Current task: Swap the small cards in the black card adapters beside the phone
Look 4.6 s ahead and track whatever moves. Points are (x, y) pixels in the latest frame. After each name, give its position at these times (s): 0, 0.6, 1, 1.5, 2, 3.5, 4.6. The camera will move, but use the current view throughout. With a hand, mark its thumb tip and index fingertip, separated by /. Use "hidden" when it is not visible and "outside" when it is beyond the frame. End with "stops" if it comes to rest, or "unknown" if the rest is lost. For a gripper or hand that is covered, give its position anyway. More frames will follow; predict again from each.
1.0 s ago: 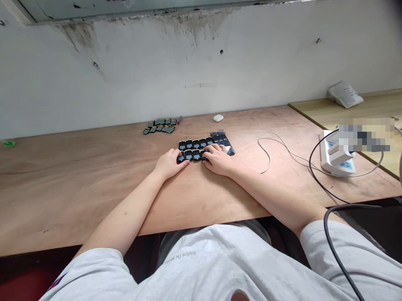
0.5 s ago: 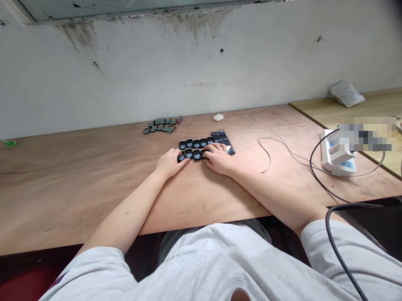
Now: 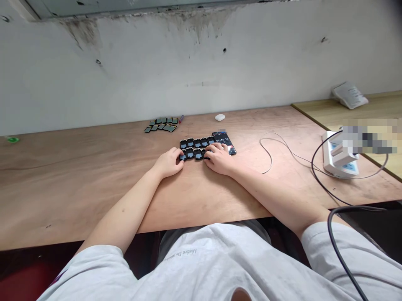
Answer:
black card adapter with blue label: (211, 140) (211, 140) (211, 140) (211, 140) (210, 140) (218, 163) hidden
left hand: (182, 162)/(183, 157) (184, 160)/(184, 153) (184, 160)/(185, 154) (185, 159)/(185, 153) (176, 156)/(180, 151) (184, 154)/(182, 144) (189, 161)/(187, 144)
right hand: (205, 159)/(205, 159) (206, 159)/(205, 159) (205, 159)/(205, 159) (206, 158)/(204, 156) (204, 152)/(205, 144) (225, 136)/(230, 141) (202, 169)/(211, 172)

